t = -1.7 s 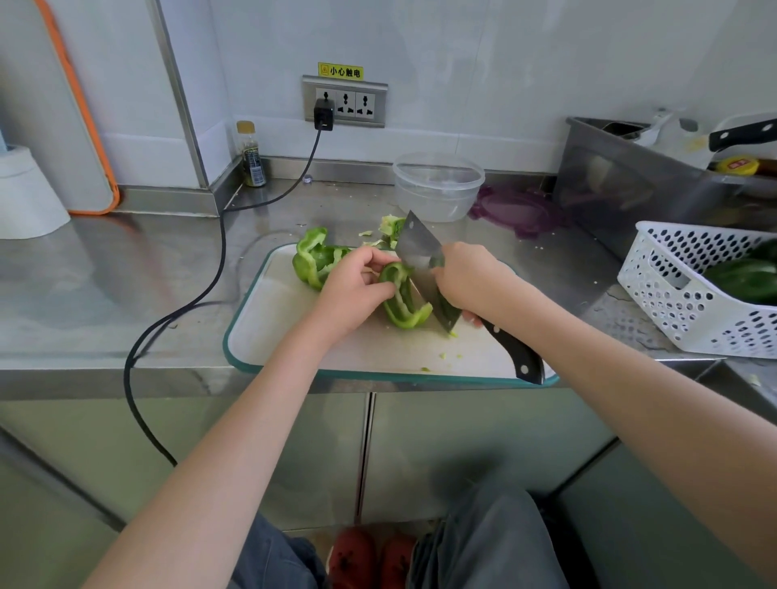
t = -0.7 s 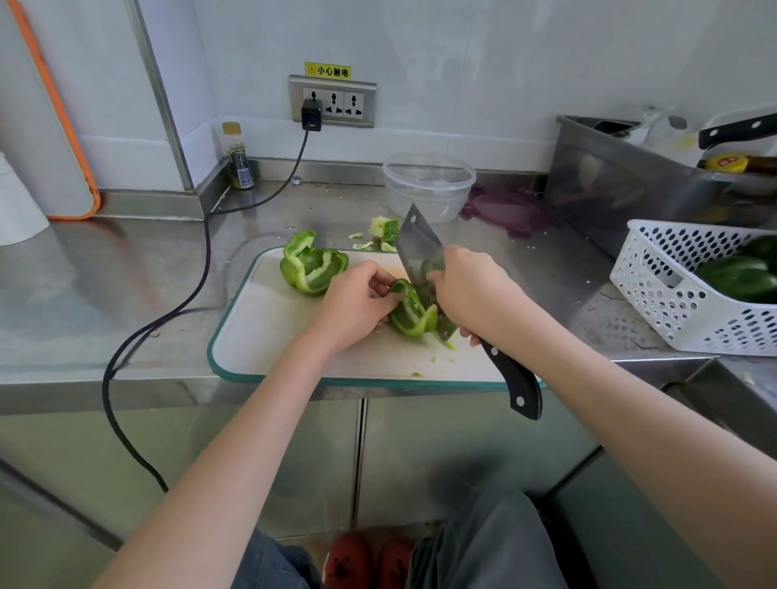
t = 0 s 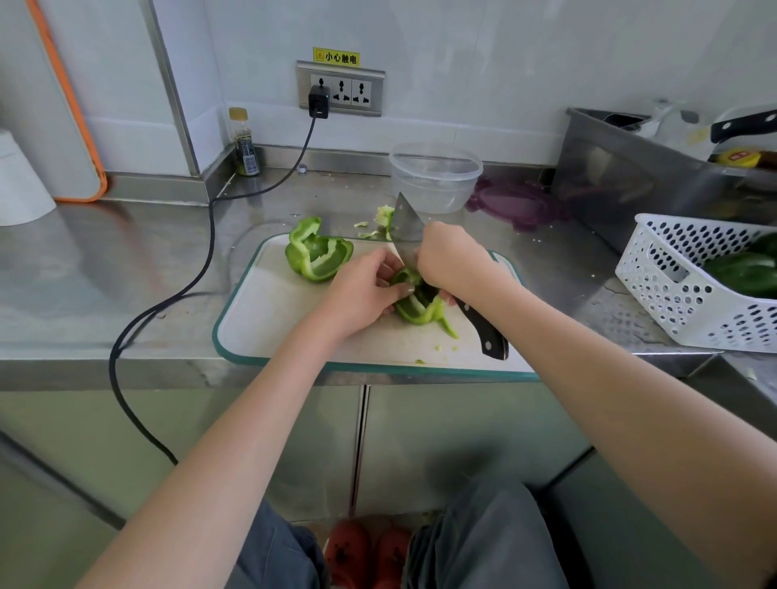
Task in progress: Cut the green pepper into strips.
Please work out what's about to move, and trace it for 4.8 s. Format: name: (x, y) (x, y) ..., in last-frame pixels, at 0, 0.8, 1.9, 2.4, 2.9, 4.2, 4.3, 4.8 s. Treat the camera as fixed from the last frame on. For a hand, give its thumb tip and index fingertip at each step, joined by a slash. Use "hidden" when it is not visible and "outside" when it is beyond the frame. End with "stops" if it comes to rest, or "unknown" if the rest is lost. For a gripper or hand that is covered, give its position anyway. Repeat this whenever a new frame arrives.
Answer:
cleaver with black handle: (415, 250) (439, 280) (443, 267) (428, 268) (425, 269) (440, 267) (433, 270) (421, 272)
green pepper half: (416, 302) (405, 284) (414, 303) (414, 307) (408, 298) (414, 304) stops
left hand: (410, 286)/(402, 273) (393, 267)/(386, 255) (408, 278)/(399, 271) (407, 278)/(395, 276) (396, 270)/(390, 264) (397, 279)/(388, 280) stops
right hand: (434, 258)/(429, 268) (451, 274)/(459, 276) (452, 256)/(457, 261) (437, 267)/(438, 281) (434, 263)/(437, 277) (445, 258)/(452, 262) (438, 264)/(446, 270) (428, 267)/(432, 268)

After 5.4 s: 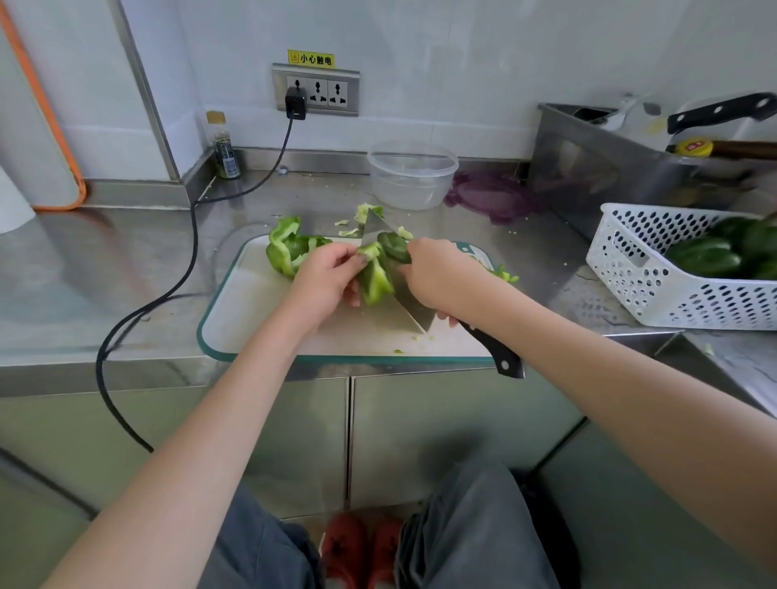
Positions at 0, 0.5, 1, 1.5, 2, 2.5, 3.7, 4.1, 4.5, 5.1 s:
cleaver with black handle: (403, 273) (432, 253) (406, 266) (394, 265) (407, 270) (455, 248) (409, 261) (404, 266) (395, 267) (382, 247)
green pepper half: (374, 276) (388, 301) stops
left hand: (362, 257)/(370, 269) (376, 279)/(373, 269) (375, 285)/(372, 279) (373, 285)/(371, 282) (369, 278)/(371, 276) (373, 283)/(376, 270) (399, 311)/(380, 278) stops
right hand: (411, 262)/(414, 271) (444, 246)/(444, 239) (413, 262)/(423, 266) (406, 269)/(407, 277) (418, 269)/(425, 278) (458, 232)/(473, 249) (413, 249)/(425, 256) (410, 256)/(420, 263) (402, 259)/(409, 276) (398, 253)/(404, 267)

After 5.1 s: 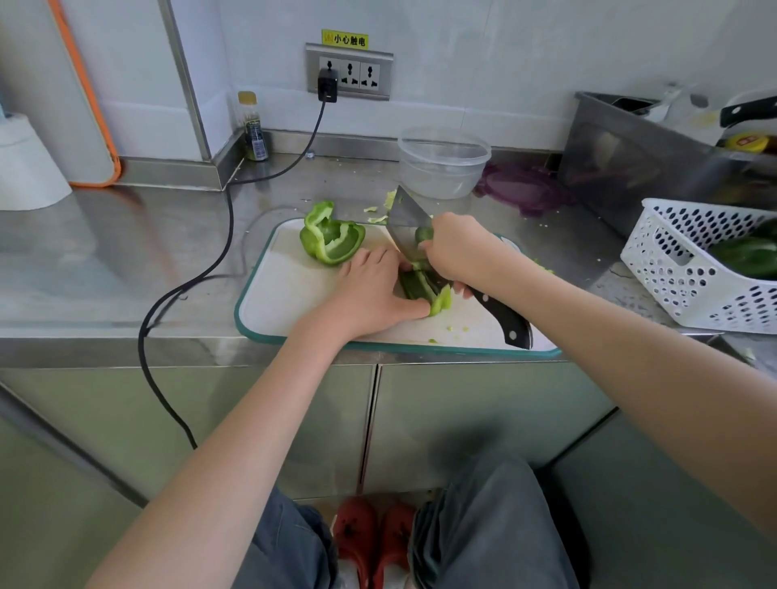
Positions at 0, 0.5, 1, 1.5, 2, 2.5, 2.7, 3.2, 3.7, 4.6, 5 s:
cleaver with black handle: (415, 236) (488, 247) (456, 251) (450, 242) (444, 248) (429, 252) (428, 253) (409, 234) (419, 254) (438, 265) (435, 258)
right hand: (432, 242)/(436, 257) (493, 235)/(505, 251) (468, 242)/(469, 250) (460, 235)/(465, 238) (461, 241)/(458, 240) (451, 258)/(451, 263) (453, 266)/(443, 256) (430, 248)/(424, 250) (446, 265)/(447, 276) (441, 261)/(455, 266) (446, 246)/(461, 256)

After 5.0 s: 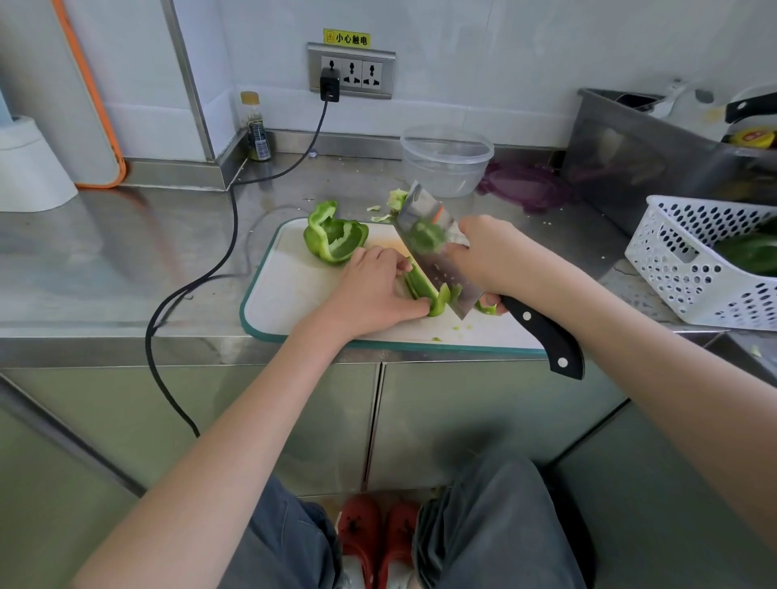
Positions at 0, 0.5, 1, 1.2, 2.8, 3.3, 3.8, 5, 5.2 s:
cleaver with black handle: (439, 255) (435, 260) (415, 244) (430, 259) (435, 254) (445, 245) (459, 236) (443, 240) (435, 259)
left hand: (437, 306)/(411, 274) (432, 299)/(405, 271) (428, 299)/(406, 277) (427, 297)/(405, 273) (431, 295)/(414, 293) (430, 300)/(414, 294) (429, 302)/(412, 289) (407, 272)/(403, 261) (405, 264)/(400, 265)
right hand: (450, 243)/(465, 253) (449, 261)/(439, 263) (435, 246)/(437, 255) (442, 258)/(456, 275) (451, 251)/(452, 252) (454, 240)/(462, 249) (468, 220)/(475, 229) (455, 233)/(480, 251) (444, 252)/(457, 271)

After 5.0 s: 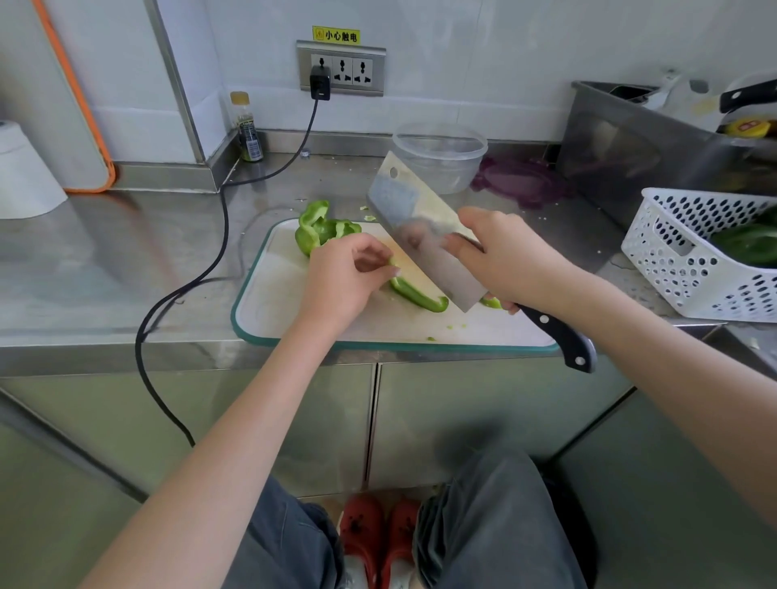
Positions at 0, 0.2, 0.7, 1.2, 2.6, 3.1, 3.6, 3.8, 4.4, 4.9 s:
cleaver with black handle: (435, 238) (427, 258) (416, 263) (420, 255) (442, 254) (457, 238) (431, 257) (427, 256) (416, 251) (424, 253)
green pepper half: (416, 295) (416, 297) (414, 299) (434, 298) (426, 273) (427, 301) (427, 302) (427, 305) (430, 305) (438, 313)
left hand: (400, 271)/(396, 260) (398, 263)/(393, 264) (392, 259)/(390, 263) (390, 263)/(391, 266) (392, 249)/(378, 273) (419, 262)/(404, 282) (413, 261)/(401, 290) (411, 261)/(395, 292) (409, 268)/(399, 290) (425, 274)/(412, 284)
right hand: (446, 230)/(472, 249) (436, 250)/(449, 270) (425, 253)/(424, 255) (435, 255)/(436, 257) (455, 250)/(468, 255) (463, 221)/(476, 230) (446, 253)/(449, 259) (437, 251)/(445, 261) (435, 248)/(437, 261) (439, 252)/(443, 265)

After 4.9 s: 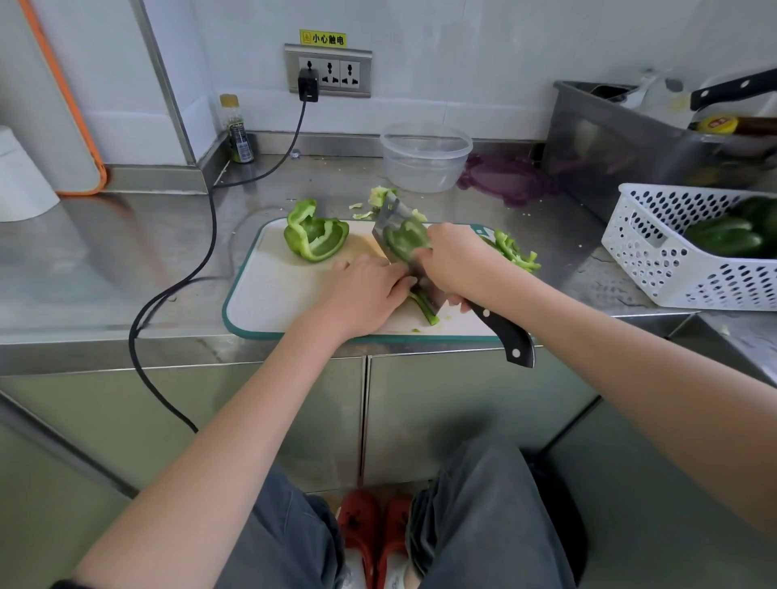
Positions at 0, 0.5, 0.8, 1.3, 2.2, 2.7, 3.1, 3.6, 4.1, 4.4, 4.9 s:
cleaver with black handle: (409, 249) (408, 249) (405, 247) (466, 213) (559, 232) (530, 240) (555, 202) (547, 201) (533, 205) (514, 203) (457, 210)
green pepper half: (424, 306) (426, 305) (424, 301) (418, 259) hidden hidden hidden hidden hidden hidden hidden
pile of green pepper strips: (512, 253) (512, 253) (512, 253) (518, 248) (529, 240) (519, 233) (526, 236) (495, 238) (494, 229) (481, 222) (481, 222)
left hand: (410, 269)/(399, 279) (407, 268)/(394, 286) (397, 270)/(385, 290) (392, 232)/(379, 261) (479, 235)/(443, 215) (470, 212)/(462, 221) (504, 210)/(492, 190) (479, 262)/(495, 258) (499, 281)/(489, 228) (484, 249)/(463, 207) (320, 215)/(309, 214)
right hand: (423, 247)/(428, 260) (423, 243)/(431, 257) (416, 242)/(430, 254) (477, 209)/(483, 218) (564, 220)/(573, 232) (532, 228)/(539, 241) (565, 186)/(567, 200) (560, 187)/(559, 200) (545, 192)/(546, 216) (528, 191)/(529, 212) (469, 194)/(467, 218)

